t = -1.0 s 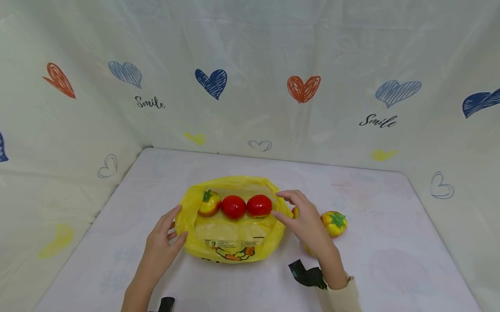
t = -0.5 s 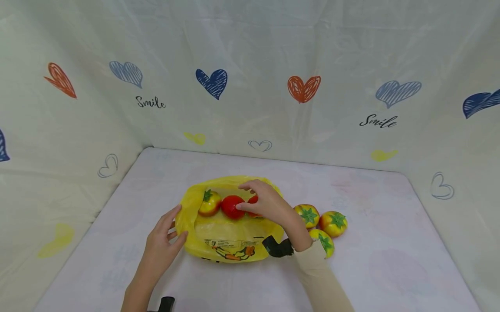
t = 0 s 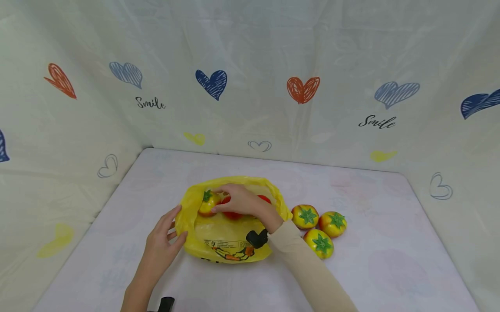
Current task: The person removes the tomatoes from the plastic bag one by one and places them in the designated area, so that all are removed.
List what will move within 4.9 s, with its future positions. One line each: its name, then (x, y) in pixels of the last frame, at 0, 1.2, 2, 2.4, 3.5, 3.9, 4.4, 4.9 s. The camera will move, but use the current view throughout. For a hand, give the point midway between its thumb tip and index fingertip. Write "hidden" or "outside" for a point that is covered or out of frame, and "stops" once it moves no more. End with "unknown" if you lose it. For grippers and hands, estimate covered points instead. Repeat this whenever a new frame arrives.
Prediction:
yellow-red tomato with green stem: (208, 203) (208, 203) (208, 204) (208, 205) (203, 207) (202, 208) (203, 209) (217, 212)
right hand: (209, 202) (204, 205) (205, 206) (205, 206) (201, 210) (200, 211) (201, 212) (218, 214)

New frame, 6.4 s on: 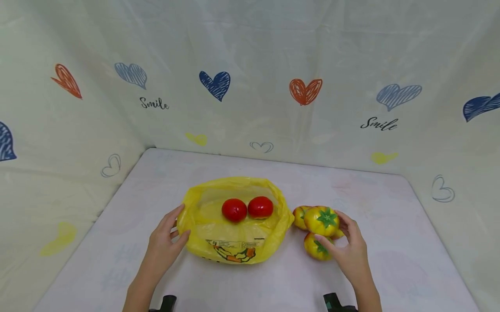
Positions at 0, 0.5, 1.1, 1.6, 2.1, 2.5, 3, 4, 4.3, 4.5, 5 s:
yellow-red tomato with green stem: (322, 221) (346, 230) (358, 246) (353, 252) stops
right hand: (325, 226) (352, 234) (365, 251) (358, 256) (356, 256) (356, 255) (359, 255) (331, 241) (315, 234) (305, 227) (280, 212)

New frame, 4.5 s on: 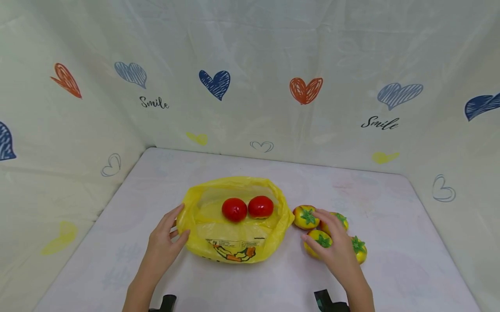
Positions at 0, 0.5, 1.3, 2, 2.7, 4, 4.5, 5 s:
red and yellow tomato: (234, 210) (234, 210) (234, 210) (232, 209) (221, 209) (219, 208) (225, 205) (239, 198)
right hand: (305, 227) (280, 211) (245, 203) (231, 211) (217, 213) (217, 211) (223, 207) (240, 200)

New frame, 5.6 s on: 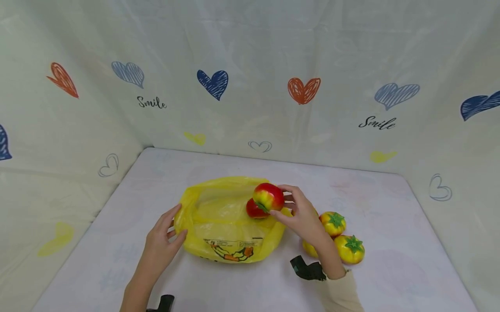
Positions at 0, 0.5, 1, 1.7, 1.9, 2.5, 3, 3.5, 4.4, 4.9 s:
red and yellow tomato: (268, 198) (314, 204) (350, 212) (367, 228) (366, 229) (365, 230) (362, 233) (356, 233) (358, 228) (358, 228)
right hand: (272, 200) (320, 206) (360, 214) (381, 231) (380, 233) (379, 232) (375, 233) (371, 237) (375, 234) (379, 227)

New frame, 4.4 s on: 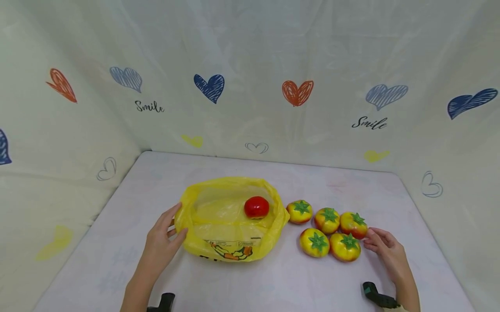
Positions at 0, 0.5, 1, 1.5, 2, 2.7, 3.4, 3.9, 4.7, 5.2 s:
right hand: (371, 231) (374, 224) (341, 216) (304, 218) (267, 218) (249, 219) (247, 214) (249, 207) (248, 202) (248, 202)

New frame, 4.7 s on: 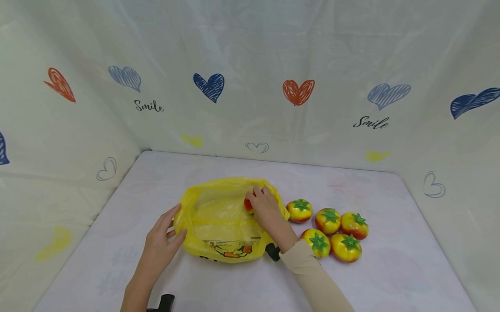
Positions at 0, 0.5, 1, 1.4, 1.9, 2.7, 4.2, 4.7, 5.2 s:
red and yellow tomato: (250, 205) (250, 204) (249, 209) (250, 211) (253, 211) (282, 221) hidden hidden (347, 290)
right hand: (248, 203) (248, 202) (247, 211) (247, 213) (250, 212) (290, 219) unknown

